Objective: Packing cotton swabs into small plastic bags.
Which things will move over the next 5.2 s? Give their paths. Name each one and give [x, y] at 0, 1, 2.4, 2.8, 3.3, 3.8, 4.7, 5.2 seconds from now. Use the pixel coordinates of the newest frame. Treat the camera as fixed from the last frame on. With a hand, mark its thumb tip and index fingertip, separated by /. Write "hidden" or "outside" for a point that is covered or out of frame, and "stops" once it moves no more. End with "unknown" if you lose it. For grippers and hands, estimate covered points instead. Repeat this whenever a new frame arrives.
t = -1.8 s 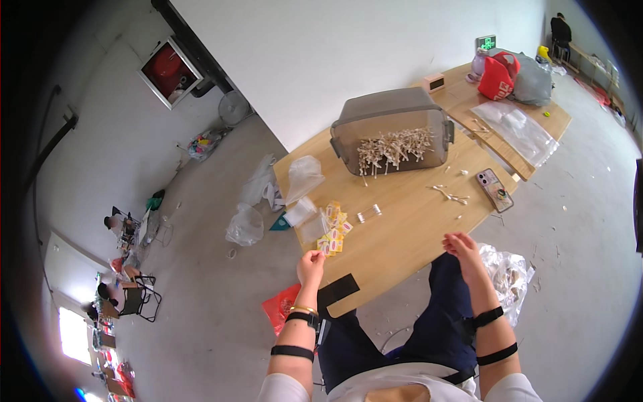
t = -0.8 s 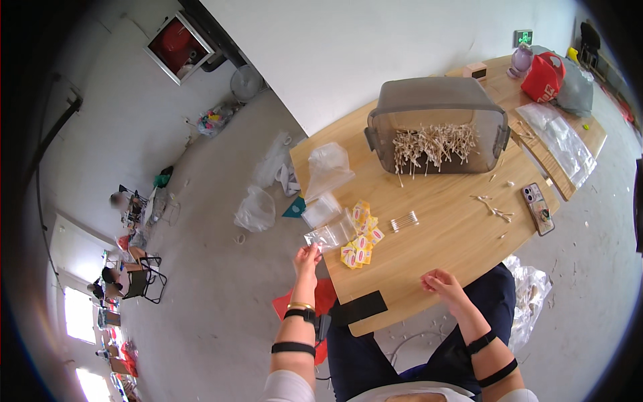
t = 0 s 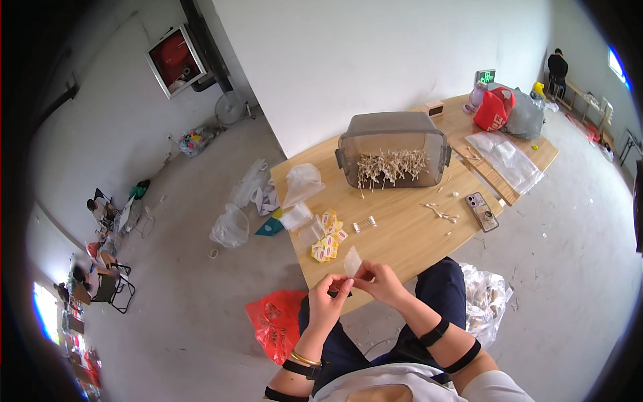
small clear plastic bag: [353, 262] [336, 286] [302, 309] [306, 308] stops
row of cotton swabs: [364, 224] [364, 224] [364, 224] [364, 224] [365, 225] [370, 237] [372, 245] [373, 245]
bunch of cotton swabs: hidden hidden hidden hidden hidden hidden [378, 187] [377, 222]
left hand: [349, 280]/[345, 282] [342, 300]/[325, 286] [312, 319]/[301, 300] [341, 304]/[327, 283] [380, 248]/[365, 230] [384, 257]/[369, 238] [384, 269]/[373, 249] [381, 269]/[372, 248]
right hand: [351, 279]/[359, 280] [343, 290]/[349, 289] [368, 294]/[366, 300] [366, 295]/[365, 300] [393, 261]/[389, 267] [395, 214]/[394, 218] [375, 196]/[374, 190] [388, 216]/[388, 209]

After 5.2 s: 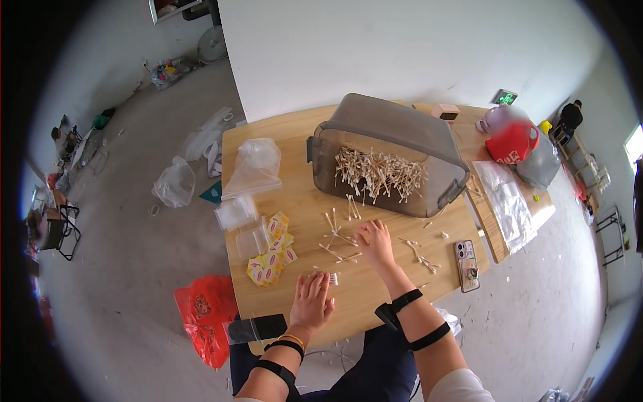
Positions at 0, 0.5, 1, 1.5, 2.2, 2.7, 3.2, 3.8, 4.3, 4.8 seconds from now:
bunch of cotton swabs: [341, 240] [335, 245] [343, 253] [342, 245] [335, 254] [334, 261] [339, 264] [354, 246] [331, 264] [325, 266]
right hand: [357, 236]/[358, 228] [330, 224]/[336, 216] [350, 242]/[348, 236] [351, 252]/[348, 237] [349, 253]/[346, 247] [346, 262]/[342, 257] [352, 265]/[349, 260] [366, 250]/[365, 245] [342, 262]/[337, 259] [334, 265]/[328, 261]

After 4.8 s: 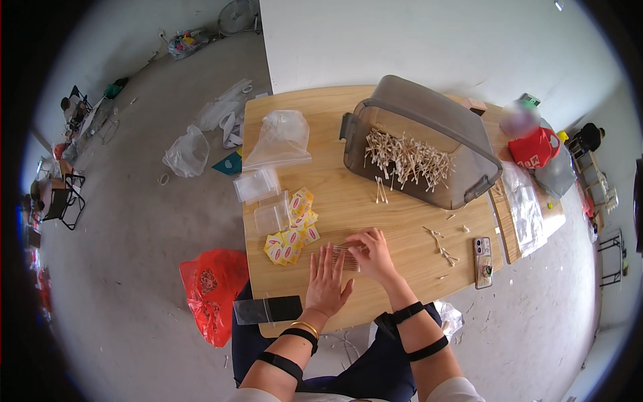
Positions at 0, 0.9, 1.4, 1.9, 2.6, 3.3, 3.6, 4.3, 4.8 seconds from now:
right hand: [354, 248]/[349, 242] [378, 253]/[387, 234] [371, 255]/[383, 234] [368, 255]/[381, 233] unknown

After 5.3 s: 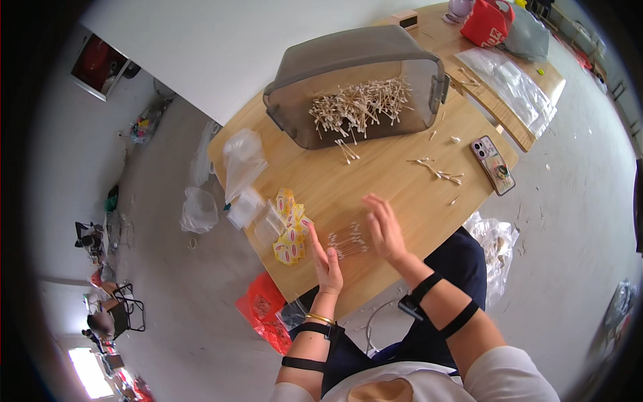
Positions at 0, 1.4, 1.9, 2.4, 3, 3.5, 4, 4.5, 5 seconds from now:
few loose cotton swabs: [347, 152] [349, 149] [344, 223] hidden hidden hidden hidden hidden hidden
left hand: [332, 248]/[309, 225] [371, 252]/[345, 227] unknown
right hand: [369, 216]/[365, 200] [350, 159]/[354, 151] [350, 219]/[349, 215] [347, 136]/[351, 128] [355, 201]/[350, 194] [373, 202]/[364, 199] [377, 211]/[369, 202] [350, 210]/[343, 198] [384, 213]/[376, 200]

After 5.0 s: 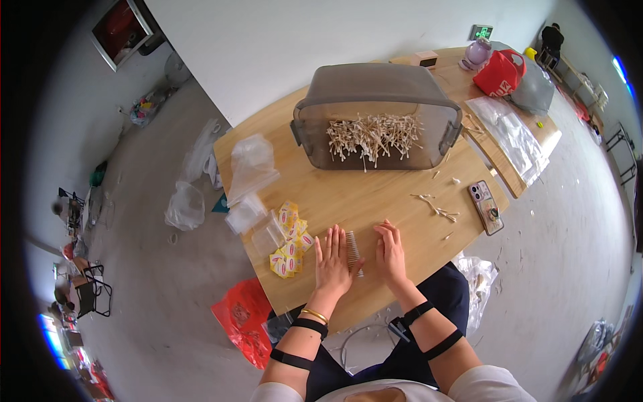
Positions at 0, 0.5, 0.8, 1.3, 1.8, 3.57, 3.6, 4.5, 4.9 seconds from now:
row of cotton swabs: [347, 254] [345, 260] [344, 263] [346, 261] [348, 265] [344, 278] [344, 278] [341, 280] [347, 282]
left hand: [364, 258]/[340, 230] [341, 273]/[314, 246] [351, 296]/[336, 273] [358, 289]/[340, 265] [363, 281]/[341, 257] [356, 287]/[327, 262] [355, 287]/[327, 262] [343, 271]/[323, 247] [295, 262]/[283, 259]
right hand: [383, 240]/[377, 227] [382, 244]/[377, 232] [361, 266]/[354, 254] [355, 262]/[348, 253] [359, 260]/[350, 252] [347, 292]/[352, 260] stops

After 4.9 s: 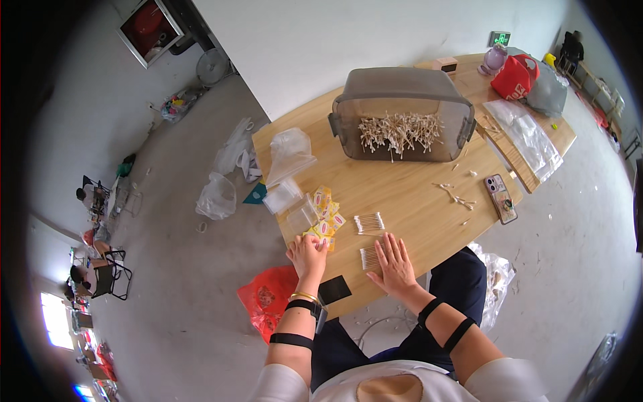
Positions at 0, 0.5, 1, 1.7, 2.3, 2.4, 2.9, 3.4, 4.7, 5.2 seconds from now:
row of cotton swabs: [373, 258] [373, 258] [373, 258] [373, 258] [373, 258] [373, 258] [373, 258] hidden [317, 296] [313, 299]
yellow paper label: [323, 243] [328, 244] [360, 258] [367, 258] [367, 257] [367, 257] [367, 256] hidden [318, 294] [314, 297]
left hand: [324, 243]/[313, 239] [329, 243]/[321, 240] [359, 254]/[361, 244] [370, 250]/[366, 241] [362, 256]/[363, 247] [364, 256]/[364, 248] [368, 253]/[367, 246] [314, 284]/[308, 290] [302, 289]/[309, 298] [290, 290]/[285, 289]

